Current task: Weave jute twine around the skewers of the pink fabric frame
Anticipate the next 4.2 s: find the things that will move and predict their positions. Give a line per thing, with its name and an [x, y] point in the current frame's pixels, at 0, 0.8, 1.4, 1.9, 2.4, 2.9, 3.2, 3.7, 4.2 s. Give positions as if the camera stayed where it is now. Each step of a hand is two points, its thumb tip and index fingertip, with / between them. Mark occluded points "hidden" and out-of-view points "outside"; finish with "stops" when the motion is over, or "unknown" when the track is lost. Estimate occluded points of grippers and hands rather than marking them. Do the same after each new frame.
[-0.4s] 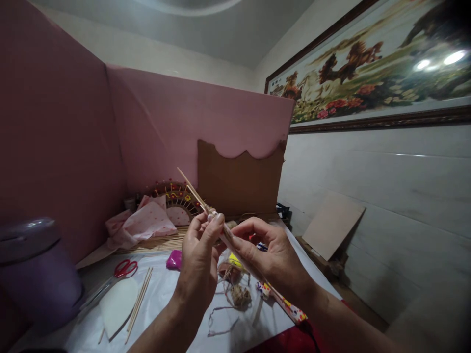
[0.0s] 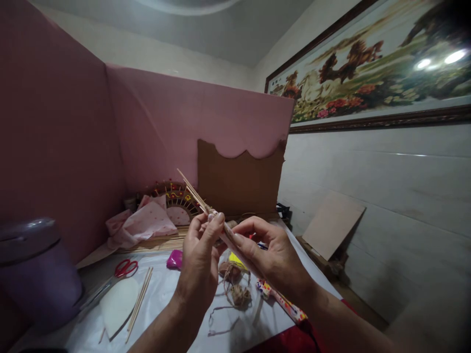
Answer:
right hand: [233, 235]/[232, 239] [227, 231]/[231, 238] [228, 226]/[232, 237] [229, 223]/[231, 233] [236, 227]/[229, 235] [234, 233]/[227, 234] [244, 245]/[232, 232] [240, 256]/[230, 238] [238, 260]/[222, 244]

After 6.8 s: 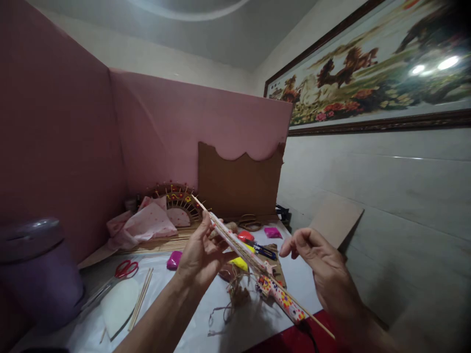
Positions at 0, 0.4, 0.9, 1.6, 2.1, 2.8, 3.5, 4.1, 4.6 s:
pink fabric semicircle frame with skewers: [237, 245] [236, 246] [238, 245] [245, 250] [248, 247] [247, 247] [246, 245] [244, 241] [240, 239]
right hand: [296, 235]/[291, 248] [274, 230]/[273, 247] [260, 230]/[260, 239] [247, 281]/[240, 237] [249, 270]/[241, 235] [248, 267]/[240, 235] unknown

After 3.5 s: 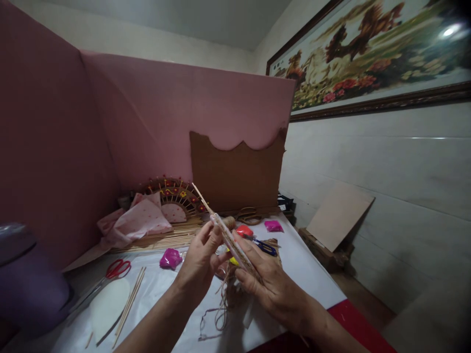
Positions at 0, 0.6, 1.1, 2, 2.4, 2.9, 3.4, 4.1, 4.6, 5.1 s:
pink fabric semicircle frame with skewers: [235, 248] [230, 245] [223, 245] [222, 249] [225, 251] [228, 253] [233, 255] [232, 257] [235, 258] [229, 255]
left hand: [222, 226]/[228, 223] [214, 220]/[218, 219] [212, 222]/[206, 218] [217, 228]/[207, 220] [219, 229]/[211, 224] [214, 222]/[211, 224] [222, 227]/[218, 228] [217, 224]/[220, 229] [220, 226]/[222, 232] [223, 228]/[215, 225]

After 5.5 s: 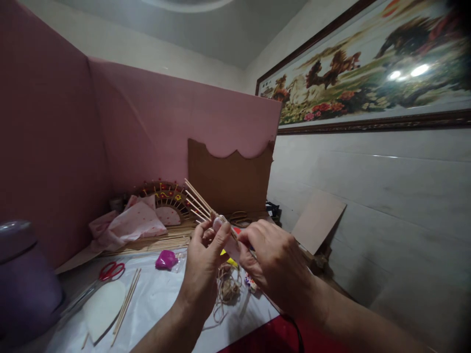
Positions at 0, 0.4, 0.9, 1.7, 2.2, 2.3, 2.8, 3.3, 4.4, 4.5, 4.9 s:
pink fabric semicircle frame with skewers: [233, 246] [234, 249] [236, 249] [237, 248] [238, 253] [239, 255] [233, 244] [237, 245] [202, 231] [205, 229] [211, 240]
left hand: [231, 223]/[220, 221] [234, 228]/[226, 226] [228, 223]/[222, 226] [235, 228]/[228, 225] [238, 230]/[232, 229] [239, 231]/[233, 230] [220, 218]/[217, 222] [231, 226]/[225, 223] [215, 202]/[202, 193] [224, 207]/[209, 195] [224, 240]/[220, 231]
right hand: [242, 242]/[242, 249] [239, 246]/[242, 252] [275, 235]/[276, 251] [245, 245]/[244, 250] [249, 250]/[248, 257] [250, 252]/[249, 259] [302, 246]/[304, 264] [288, 234]/[294, 255] [264, 224]/[269, 235] [264, 225]/[269, 236] [255, 240]/[254, 247]

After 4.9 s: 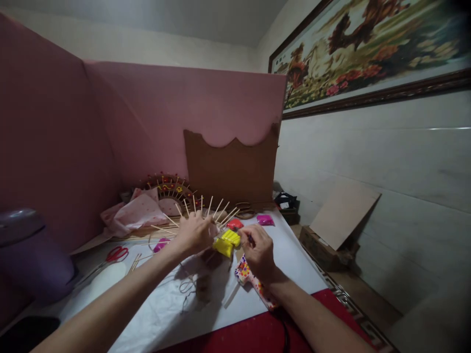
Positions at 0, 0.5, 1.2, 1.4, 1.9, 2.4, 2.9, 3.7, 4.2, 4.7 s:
pink fabric semicircle frame with skewers: [200, 230] [203, 236] [193, 249] stops
left hand: [212, 231]/[211, 222] [211, 236]/[214, 221] [182, 255]/[183, 243] [178, 252]/[178, 242] [200, 270]/[203, 257] [206, 275]/[206, 277] [206, 277]/[203, 292] [211, 282]/[213, 285] [203, 289]/[204, 300] [213, 292]/[211, 303]
right hand: [242, 232]/[240, 239] [240, 235]/[238, 243] [228, 245]/[230, 248] [227, 248]/[233, 254] [217, 255]/[217, 268] [221, 251]/[210, 263] [217, 256]/[209, 263] [211, 272]/[212, 262] [211, 283]/[203, 279] [215, 266]/[214, 260]

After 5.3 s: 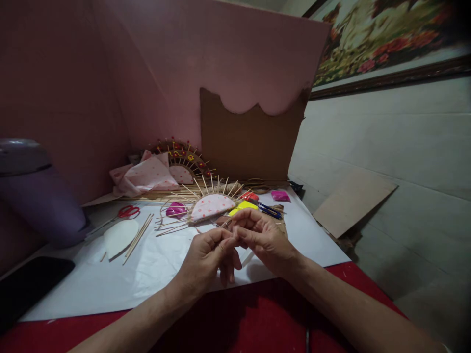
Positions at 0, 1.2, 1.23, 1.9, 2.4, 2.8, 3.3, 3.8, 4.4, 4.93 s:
left hand: [240, 238]/[235, 249] [240, 243]/[237, 251] [240, 241]/[238, 250] [238, 236]/[238, 248] [238, 239]/[240, 246] [238, 240]/[236, 247] [239, 233]/[234, 245] [235, 229]/[233, 242] [230, 235]/[233, 242] [232, 231]/[230, 241]
right hand: [237, 230]/[235, 220] [241, 233]/[240, 223] [241, 232]/[240, 223] [240, 232]/[239, 224] [239, 228]/[239, 223] [238, 228]/[239, 223] [236, 227]/[239, 225] [236, 227]/[238, 224] [238, 228]/[238, 222] [240, 223]/[233, 231]

